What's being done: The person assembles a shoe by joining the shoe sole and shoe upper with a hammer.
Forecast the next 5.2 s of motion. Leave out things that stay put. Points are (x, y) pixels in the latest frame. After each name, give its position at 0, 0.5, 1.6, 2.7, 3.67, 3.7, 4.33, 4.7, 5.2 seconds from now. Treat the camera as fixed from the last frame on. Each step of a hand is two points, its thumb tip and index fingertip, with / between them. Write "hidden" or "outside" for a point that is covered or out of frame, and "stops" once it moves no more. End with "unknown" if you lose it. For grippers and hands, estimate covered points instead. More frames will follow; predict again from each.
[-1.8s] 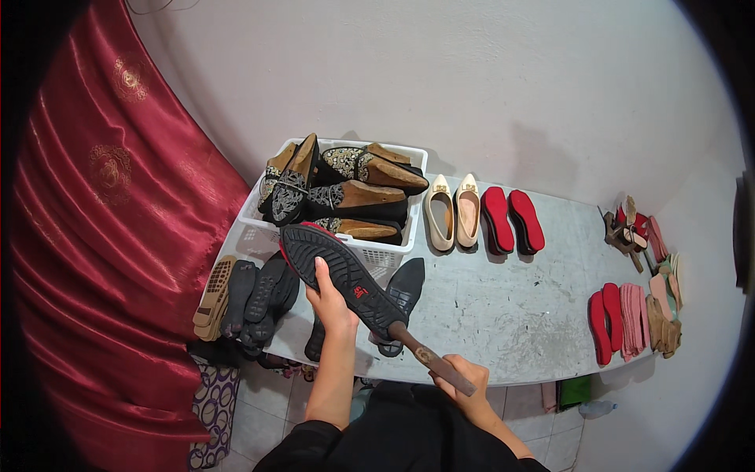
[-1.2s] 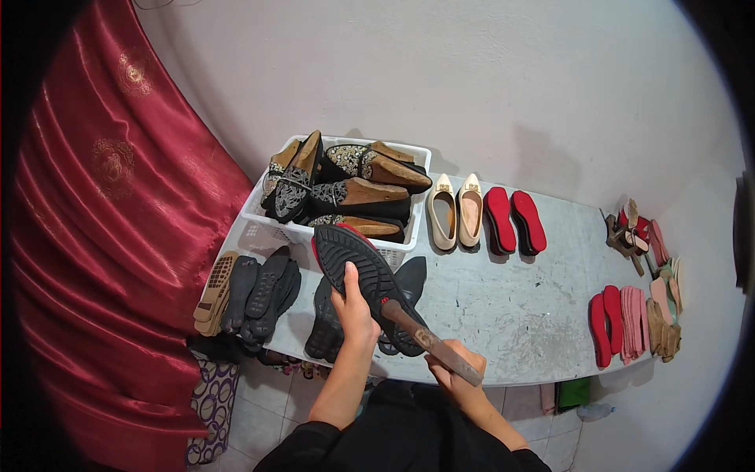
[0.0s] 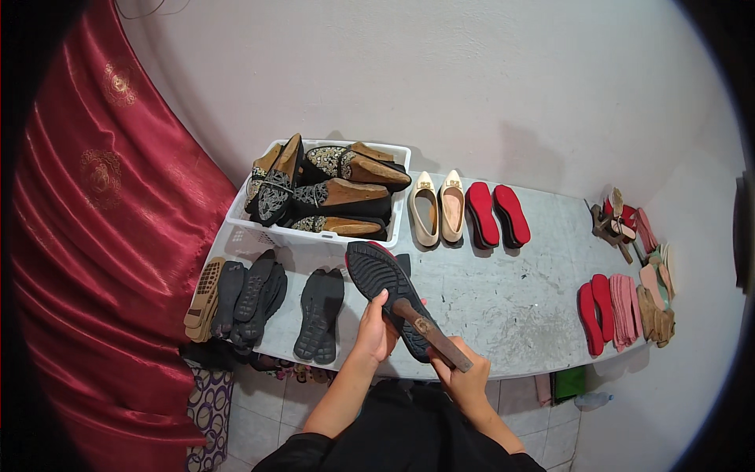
wooden-handled hammer: (434, 336) (423, 317) (448, 303) (433, 340) (403, 357) (403, 358) (428, 356) (421, 347) (431, 323)
joined black and red shoe sole: (394, 296) (403, 307) (412, 316) (379, 291) (338, 275) (337, 274) (329, 273) (341, 275) (363, 288)
left hand: (386, 293)/(404, 288) (399, 305)/(400, 297) (412, 322)/(413, 303) (377, 296)/(378, 281) (336, 279)/(334, 270) (334, 279)/(332, 269) (320, 272)/(320, 264) (339, 278)/(337, 268) (361, 292)/(358, 280)
right hand: (430, 356)/(443, 348) (427, 336)/(436, 327) (427, 319)/(444, 311) (428, 354)/(440, 346) (407, 366)/(414, 357) (406, 367)/(413, 357) (420, 366)/(429, 356) (416, 353)/(424, 346) (416, 341)/(428, 333)

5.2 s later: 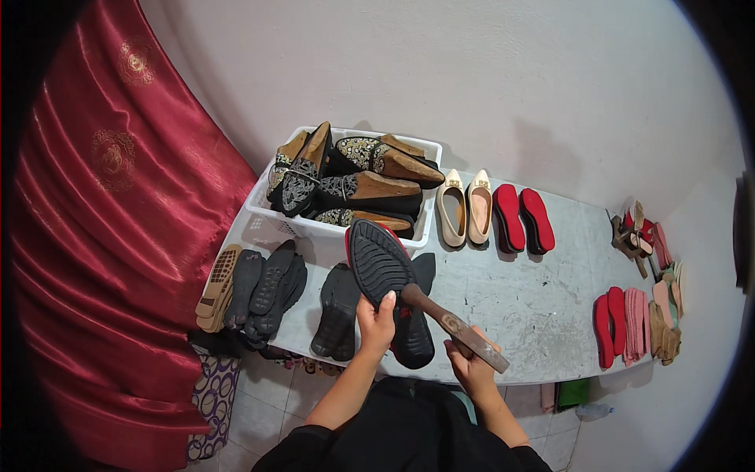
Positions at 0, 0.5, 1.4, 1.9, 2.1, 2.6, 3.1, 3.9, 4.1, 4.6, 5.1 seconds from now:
wooden-handled hammer: (459, 329) (462, 303) (463, 277) (469, 309) (459, 313) (457, 334) (444, 346) (444, 377) (441, 369) (460, 354) (472, 347)
joined black and red shoe sole: (392, 289) (416, 298) (415, 297) (405, 291) (404, 288) (390, 286) (377, 281) (364, 281) (372, 278) (400, 287) (435, 308)
left hand: (390, 293)/(386, 280) (417, 306)/(416, 294) (416, 303)/(415, 291) (406, 298)/(404, 284) (402, 292)/(401, 280) (386, 286)/(385, 275) (371, 279)/(372, 270) (356, 276)/(356, 268) (365, 280)/(365, 269) (399, 290)/(396, 279) (436, 318)/(431, 305)
right hand: (442, 346)/(454, 339) (454, 327)/(464, 314) (447, 292)/(459, 284) (450, 324)/(461, 315) (442, 330)/(455, 324) (440, 345)/(454, 338) (439, 358)/(452, 352) (443, 386)/(455, 377) (439, 384)/(451, 373) (452, 366)/(465, 360) (458, 357)/(473, 348)

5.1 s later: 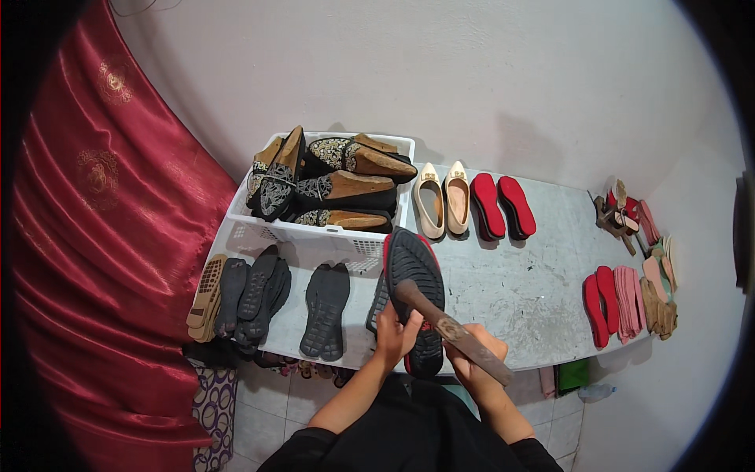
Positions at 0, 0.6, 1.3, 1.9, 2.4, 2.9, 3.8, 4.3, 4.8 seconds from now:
wooden-handled hammer: (455, 334) (477, 292) (476, 329) (472, 327) (449, 354) (453, 364) (442, 370) (448, 375) (458, 332)
joined black and red shoe sole: (416, 299) (433, 311) (429, 307) (408, 300) (387, 288) (372, 282) (374, 283) (361, 281) (389, 291)
left hand: (418, 309)/(412, 296) (435, 319)/(429, 304) (428, 314)/(424, 300) (406, 307)/(406, 295) (385, 294)/(383, 280) (368, 283)/(368, 274) (373, 286)/(376, 275) (357, 281)/(359, 270) (387, 297)/(384, 283)
right hand: (442, 345)/(456, 335) (461, 313)/(474, 307) (460, 337)/(476, 333) (452, 343)/(466, 339) (445, 361)/(459, 359) (448, 368)/(459, 366) (445, 368)/(457, 368) (449, 374)/(460, 375) (457, 336)/(464, 337)

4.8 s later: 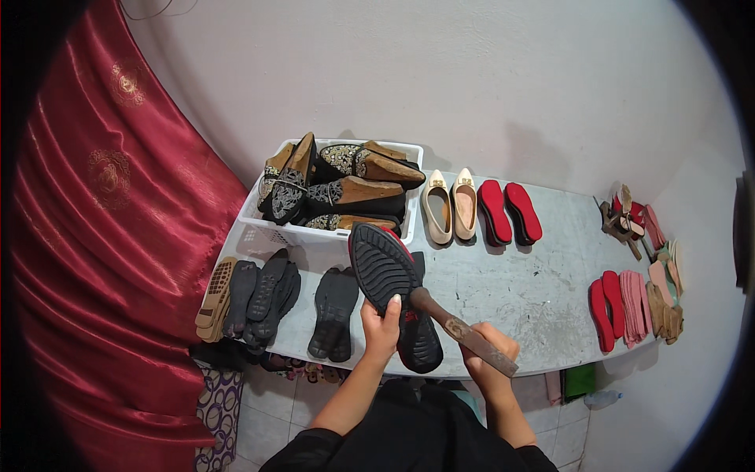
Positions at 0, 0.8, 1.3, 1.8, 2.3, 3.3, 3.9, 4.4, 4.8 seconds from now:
wooden-handled hammer: (465, 334) (468, 291) (474, 291) (484, 323) (479, 335) stops
joined black and red shoe sole: (398, 293) (430, 309) (416, 302) (398, 296) (407, 302) (416, 300) (417, 305) (422, 321) (448, 318)
left hand: (395, 299)/(393, 285) (432, 317)/(429, 302) (419, 309)/(416, 296) (396, 299)/(394, 288) (403, 303)/(402, 293) (409, 299)/(407, 290) (393, 292)/(399, 284) (390, 301)/(381, 281) (395, 298)/(403, 281)
right hand: (463, 337)/(470, 338) (465, 306)/(472, 307) (466, 302)/(474, 300) (471, 323)/(484, 321) (469, 338)/(484, 334) (442, 353)/(460, 324) (438, 356)/(426, 344) (448, 365)/(434, 354) (468, 366)/(470, 345)

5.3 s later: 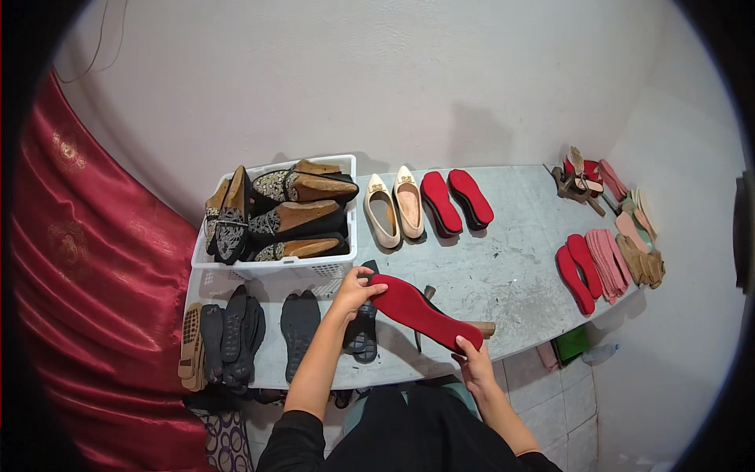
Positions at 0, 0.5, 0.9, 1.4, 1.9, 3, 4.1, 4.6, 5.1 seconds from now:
joined black and red shoe sole: (422, 314) (436, 274) (450, 222) (444, 204) stops
left hand: (387, 288)/(375, 272) (419, 227)/(408, 224) (436, 190)/(430, 186) (428, 182)/(421, 176) (427, 185)/(419, 180) (447, 258)/(440, 245) (560, 311)/(559, 300) (565, 305)/(562, 293) (553, 308)/(547, 297)
right hand: (459, 338)/(459, 328) (458, 317)/(455, 313) (459, 269)/(458, 267) (451, 237)/(459, 240) (445, 238)/(455, 240) (482, 307)/(492, 298) (584, 325)/(593, 316) (575, 285)/(588, 268) (585, 278)/(592, 264)

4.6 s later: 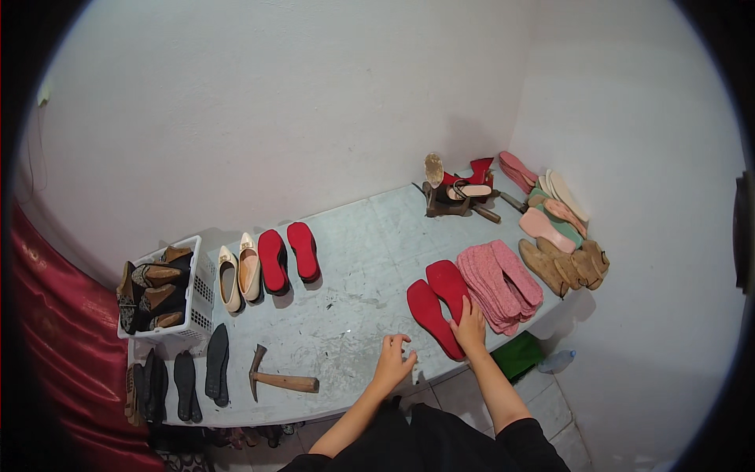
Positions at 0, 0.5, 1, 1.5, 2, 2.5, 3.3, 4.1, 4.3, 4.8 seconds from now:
red insole with gray underside: (452, 291) (452, 282) (362, 314) (267, 358) (249, 363) (241, 366) (240, 371) (244, 373) (245, 373) (238, 371)
black ribbed sole with red logo: (185, 385) (185, 385) (185, 385) (185, 385) (185, 385) (186, 383) (180, 383) (217, 369) stops
left hand: (414, 353)/(408, 340) (395, 359)/(386, 347) (323, 379)/(312, 372) (221, 390)/(216, 387) (233, 383)/(218, 376) (209, 391)/(193, 379) (180, 385)/(179, 380) (224, 379)/(217, 362) (236, 386)/(213, 361) (238, 390)/(206, 363)
right hand: (451, 320)/(465, 297) (461, 311)/(468, 292) (366, 338)/(363, 325) (267, 372)/(268, 356) (246, 376)/(252, 362) (239, 378)/(245, 364) (237, 380)/(241, 368) unknown

